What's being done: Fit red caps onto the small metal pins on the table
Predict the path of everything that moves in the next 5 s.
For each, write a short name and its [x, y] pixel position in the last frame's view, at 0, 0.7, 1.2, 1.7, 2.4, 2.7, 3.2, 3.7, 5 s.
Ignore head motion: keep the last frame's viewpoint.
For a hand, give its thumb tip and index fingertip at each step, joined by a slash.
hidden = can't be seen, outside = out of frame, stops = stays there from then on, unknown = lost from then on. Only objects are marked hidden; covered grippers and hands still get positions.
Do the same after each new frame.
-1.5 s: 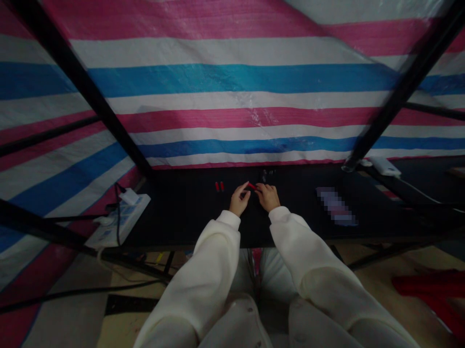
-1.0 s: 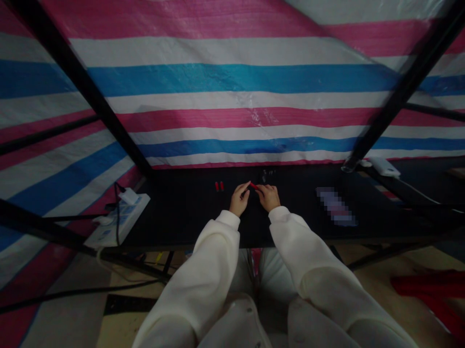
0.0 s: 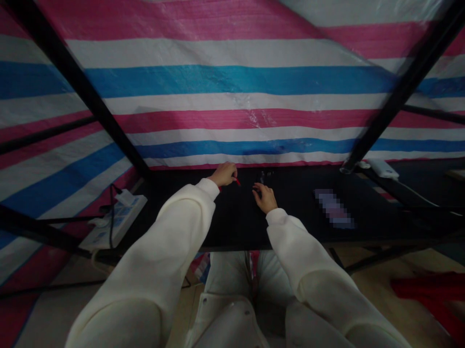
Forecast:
red cap: [238, 182] [225, 188] stops
left hand: [236, 181]/[236, 178] [224, 183]/[225, 183] [224, 184]/[225, 183] [225, 185]/[226, 182] [256, 187]/[260, 174] [258, 184]/[260, 180] [248, 187]/[248, 186] [241, 190]/[239, 189] [247, 191]/[245, 183]
right hand: [255, 192]/[254, 184] [257, 192]/[255, 186] [257, 191]/[255, 186] [257, 191]/[255, 187] [265, 186]/[265, 184] [263, 188]/[265, 184] [256, 189]/[261, 183] [257, 189]/[259, 184] [257, 189]/[255, 186]

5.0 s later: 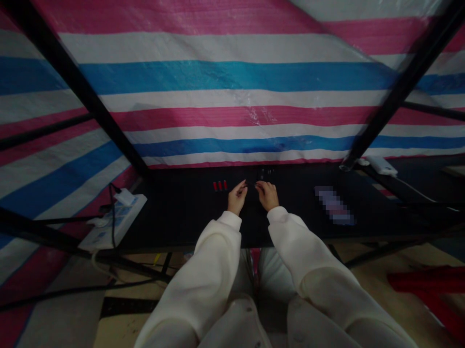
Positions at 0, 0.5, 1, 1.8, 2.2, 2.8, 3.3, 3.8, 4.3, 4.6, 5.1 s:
black cap: [246, 185] [255, 179] [258, 179] [232, 186] stops
black cap: hidden hidden hidden hidden hidden hidden hidden hidden [255, 180] [245, 187] [241, 185]
left hand: [248, 188]/[245, 181] [252, 179]/[251, 177] [255, 180]/[254, 177] [233, 182]/[232, 181] [229, 182]/[229, 180] [230, 181]/[230, 180] [246, 178]/[247, 173] [259, 180]/[259, 169] [255, 181]/[255, 181] [246, 188]/[244, 187] [243, 187]/[240, 185]
right hand: [258, 187]/[256, 184] [265, 184]/[262, 180] [267, 184]/[263, 181] [261, 185]/[260, 180] [261, 185]/[260, 180] [262, 185]/[260, 180] [266, 183]/[264, 180] [270, 181]/[269, 178] [262, 187]/[262, 181] [256, 185]/[258, 178] [264, 180]/[264, 179]

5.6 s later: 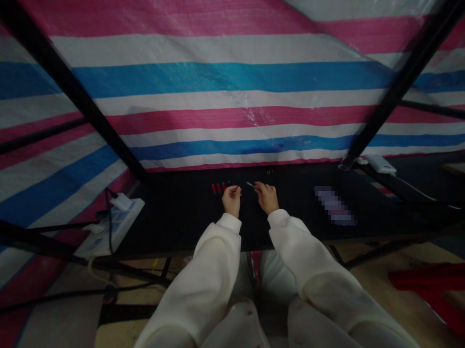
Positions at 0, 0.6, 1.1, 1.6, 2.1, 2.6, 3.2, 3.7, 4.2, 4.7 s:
left hand: [240, 188]/[237, 188] [250, 192]/[247, 182] [245, 190]/[244, 185] [246, 190]/[244, 186] [233, 189]/[231, 187] [229, 190]/[228, 189] [245, 191]/[245, 196] [244, 191]/[245, 196] [246, 190]/[247, 195] [241, 189]/[235, 177]
right hand: [257, 190]/[255, 184] [257, 191]/[255, 184] [255, 192]/[253, 186] [252, 194]/[249, 189] [240, 189]/[241, 188] [235, 191]/[237, 190] [257, 191]/[255, 193] [256, 194]/[254, 195] stops

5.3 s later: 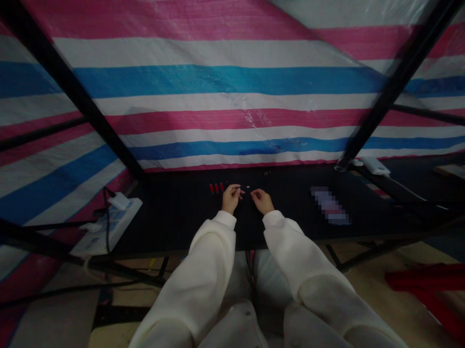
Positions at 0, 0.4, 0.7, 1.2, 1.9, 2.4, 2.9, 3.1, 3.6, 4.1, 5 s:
small metal pin: [248, 188] [252, 190] [252, 192] [250, 191] [250, 191] [251, 187] [245, 189] [244, 189] [246, 188] [255, 177] [257, 178]
left hand: [240, 189]/[240, 186] [246, 193]/[246, 191] [246, 194]/[246, 192] [243, 190]/[244, 196] [241, 189]/[243, 196] [240, 189]/[240, 192] [243, 192]/[244, 191] [243, 192]/[244, 189] [245, 193]/[245, 189] [247, 193]/[248, 193] [247, 194]/[248, 194]
right hand: [252, 193]/[252, 195] [255, 190]/[255, 197] [254, 191]/[254, 198] [253, 191]/[253, 198] [253, 192]/[251, 193] [257, 190]/[257, 188] [248, 195]/[248, 194] [247, 195]/[247, 195] [247, 193]/[247, 192] [255, 178]/[256, 178] [258, 180]/[257, 179]

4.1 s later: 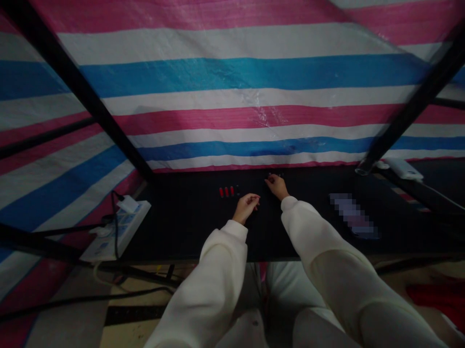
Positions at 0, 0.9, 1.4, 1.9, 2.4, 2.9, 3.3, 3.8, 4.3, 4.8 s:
black cap: [238, 190] [238, 190] [238, 190] [246, 192] [256, 193] stops
left hand: [260, 198]/[260, 198] [260, 199]/[260, 198] [258, 198]/[258, 196] [248, 194]/[239, 181] [257, 194]/[255, 197] [257, 197]/[258, 193] [255, 196]/[256, 193] [254, 195]/[254, 198] [252, 193]/[253, 202] [256, 196]/[256, 194]
right hand: [267, 180]/[268, 179] [270, 182]/[268, 181] [271, 185]/[273, 182] [263, 196]/[261, 194] [264, 195]/[262, 195] [266, 194]/[265, 200] [266, 195]/[265, 201] [264, 197]/[263, 202] [264, 196]/[263, 202] [265, 195]/[264, 196]

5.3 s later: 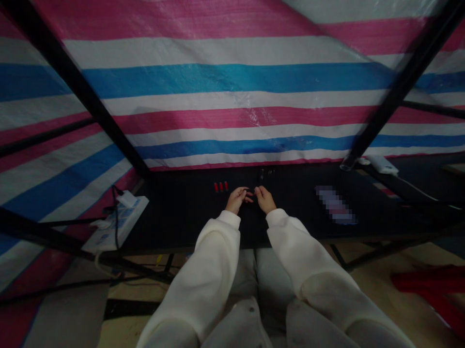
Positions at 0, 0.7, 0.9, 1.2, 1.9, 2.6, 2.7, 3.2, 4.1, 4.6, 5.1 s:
small metal pin: [253, 190] [253, 189] [252, 189] [251, 190] [247, 188] [262, 182] [261, 181] stops
left hand: [248, 190]/[248, 189] [245, 188]/[245, 188] [243, 187]/[243, 189] [242, 186]/[242, 189] [247, 190]/[247, 190] [249, 190]/[248, 191] [249, 190]/[249, 192] [250, 191]/[249, 192] [246, 189]/[244, 185] [238, 188]/[225, 179] [237, 189]/[228, 181]
right hand: [257, 189]/[255, 194] [255, 190]/[253, 190] [256, 190]/[253, 189] [254, 191]/[253, 189] [252, 193]/[251, 192] [262, 183]/[263, 183] [263, 182]/[264, 181] [259, 181]/[260, 179] [263, 181]/[263, 181] [258, 187]/[260, 188] [251, 193]/[250, 194]

